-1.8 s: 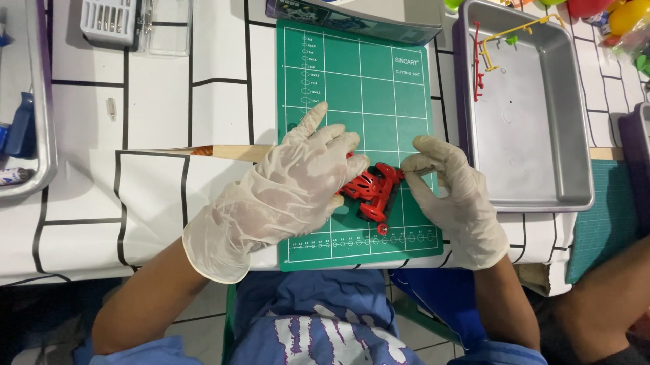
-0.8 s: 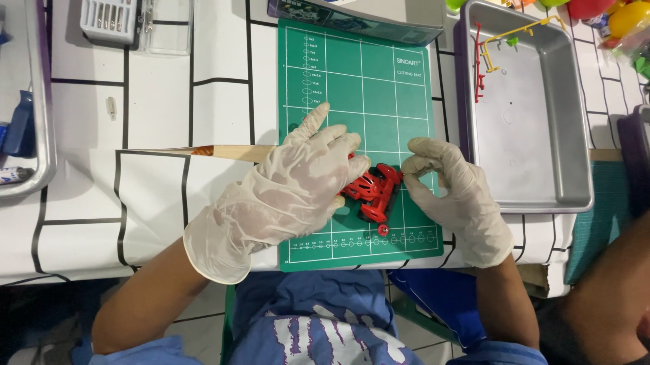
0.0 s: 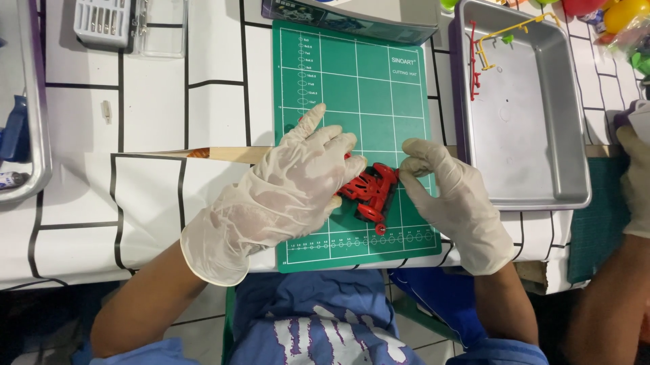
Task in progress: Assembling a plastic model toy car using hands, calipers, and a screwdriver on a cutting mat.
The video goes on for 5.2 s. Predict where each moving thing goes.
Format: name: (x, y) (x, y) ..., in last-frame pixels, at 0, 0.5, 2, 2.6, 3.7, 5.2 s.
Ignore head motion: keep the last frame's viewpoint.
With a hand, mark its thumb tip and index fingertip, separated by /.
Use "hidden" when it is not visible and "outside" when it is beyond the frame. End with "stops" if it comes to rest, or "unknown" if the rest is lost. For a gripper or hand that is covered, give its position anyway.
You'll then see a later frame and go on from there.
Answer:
red model toy car: (357, 186) (357, 186) (357, 184) (358, 179) (354, 167) (354, 167)
left hand: (336, 203)/(354, 165) (336, 197)/(352, 168) (334, 201)/(351, 169) (341, 194)/(358, 161) outside (35, 128)/(45, 95)
right hand: (407, 177)/(405, 146) (404, 176)/(402, 148) (404, 175)/(408, 146) (456, 198)/(483, 170) (466, 258)/(454, 248) (457, 248)/(447, 246)

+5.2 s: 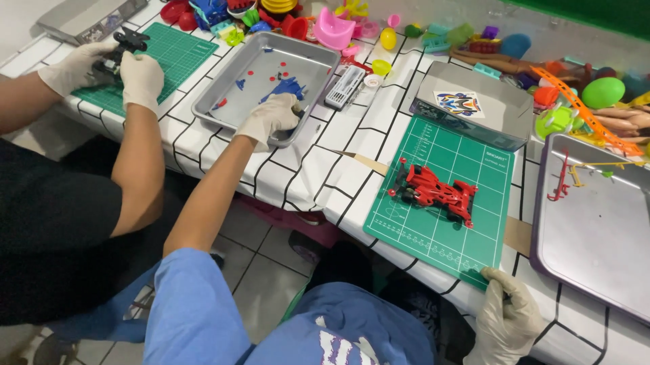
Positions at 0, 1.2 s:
left hand: (290, 117)/(299, 109) (473, 302)/(479, 263)
right hand: (500, 278)/(490, 270) (557, 257)/(557, 253)

